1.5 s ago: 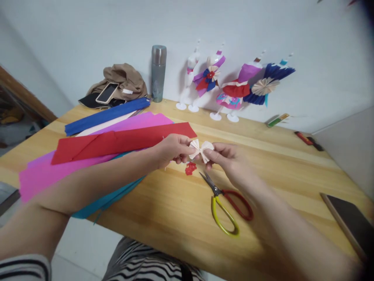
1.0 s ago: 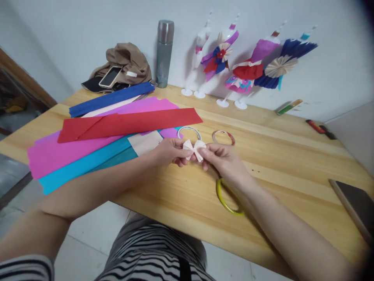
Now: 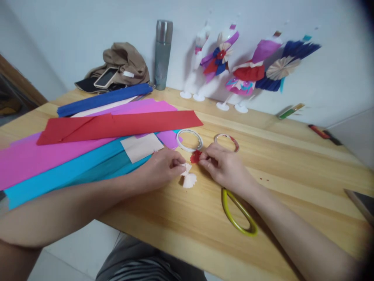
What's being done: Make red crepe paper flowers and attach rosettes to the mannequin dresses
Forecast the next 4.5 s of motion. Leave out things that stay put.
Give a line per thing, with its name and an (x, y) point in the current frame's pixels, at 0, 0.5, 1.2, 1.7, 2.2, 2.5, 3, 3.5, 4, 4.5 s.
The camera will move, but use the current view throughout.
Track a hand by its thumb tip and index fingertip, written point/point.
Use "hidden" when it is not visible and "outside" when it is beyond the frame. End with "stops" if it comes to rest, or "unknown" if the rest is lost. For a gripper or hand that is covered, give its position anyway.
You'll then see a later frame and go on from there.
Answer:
left hand: (184, 168)/(183, 172) (180, 164)/(183, 167) (199, 159)/(197, 159) (195, 152)/(188, 161) (196, 158)/(190, 161) (195, 160)/(190, 161) (201, 150)/(195, 168) (196, 162)/(191, 170) (197, 163)/(191, 170) (195, 166)/(190, 173)

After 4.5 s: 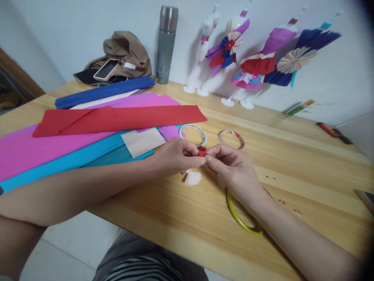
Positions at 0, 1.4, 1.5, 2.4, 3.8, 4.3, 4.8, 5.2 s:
small red paper flower: (202, 155) (202, 158) (201, 159) (198, 163) (204, 155) (204, 156) (201, 156) (201, 156)
left hand: (200, 161)/(194, 168) (200, 161)/(194, 168) (198, 161)/(193, 168) (195, 163)/(188, 170) (198, 154)/(193, 162) (204, 154)/(195, 163) (197, 150)/(194, 156) (196, 156)/(192, 162)
right hand: (201, 155)/(205, 159) (202, 156)/(205, 160) (203, 155)/(206, 161) (197, 161)/(202, 167) (208, 154)/(204, 152) (202, 158)/(206, 160) (197, 161)/(204, 164) (213, 155)/(211, 157)

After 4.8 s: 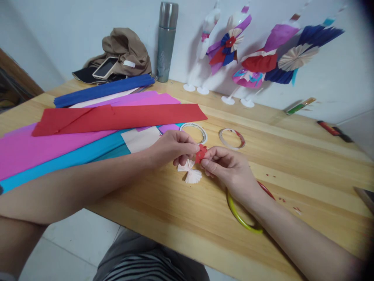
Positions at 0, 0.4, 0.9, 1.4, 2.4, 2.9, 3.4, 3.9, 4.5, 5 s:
left hand: (198, 149)/(194, 154) (197, 155)/(193, 161) (201, 154)/(194, 161) (201, 155)/(195, 162) stops
right hand: (198, 160)/(204, 163) (213, 154)/(212, 155) (209, 160)/(199, 162) (211, 158)/(203, 161) (207, 155)/(204, 153) (209, 152)/(208, 157) (206, 154)/(208, 158) stops

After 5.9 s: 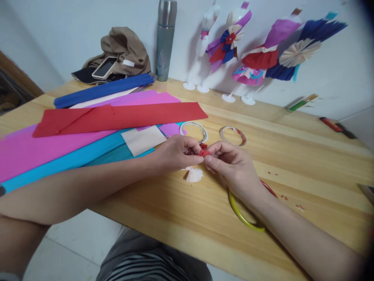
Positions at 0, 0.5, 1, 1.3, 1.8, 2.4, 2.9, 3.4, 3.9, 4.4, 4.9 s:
left hand: (204, 159)/(199, 161) (201, 157)/(197, 161) (201, 157)/(197, 163) (201, 161)/(199, 163) (200, 155)/(197, 159) (199, 155)/(196, 160) (198, 149)/(196, 158) (197, 152)/(195, 159) (199, 154)/(197, 160) (208, 155)/(199, 163) (201, 154)/(198, 158)

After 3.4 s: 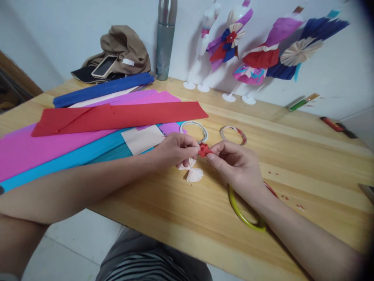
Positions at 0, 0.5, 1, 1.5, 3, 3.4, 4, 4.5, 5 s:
cream pleated paper rosette: (192, 170) (192, 170) (192, 170) (192, 170) (192, 171) (202, 158) stops
small red paper flower: (204, 150) (205, 152) (207, 153) (203, 153) (204, 158) (211, 154) (203, 157) (204, 156) (202, 159)
left hand: (197, 151)/(195, 158) (199, 154)/(197, 160) (209, 155)/(199, 162) (201, 153)/(198, 158) (188, 164)/(185, 165) (199, 154)/(190, 156) (198, 155)/(193, 153) (207, 161)/(204, 144) (201, 159)/(203, 147)
right hand: (203, 154)/(211, 159) (203, 153)/(210, 158) (202, 156)/(210, 162) (206, 157)/(205, 150) (203, 157)/(210, 161) (211, 152)/(218, 159) (203, 156)/(210, 163) (201, 157)/(208, 165) (199, 159)/(206, 163)

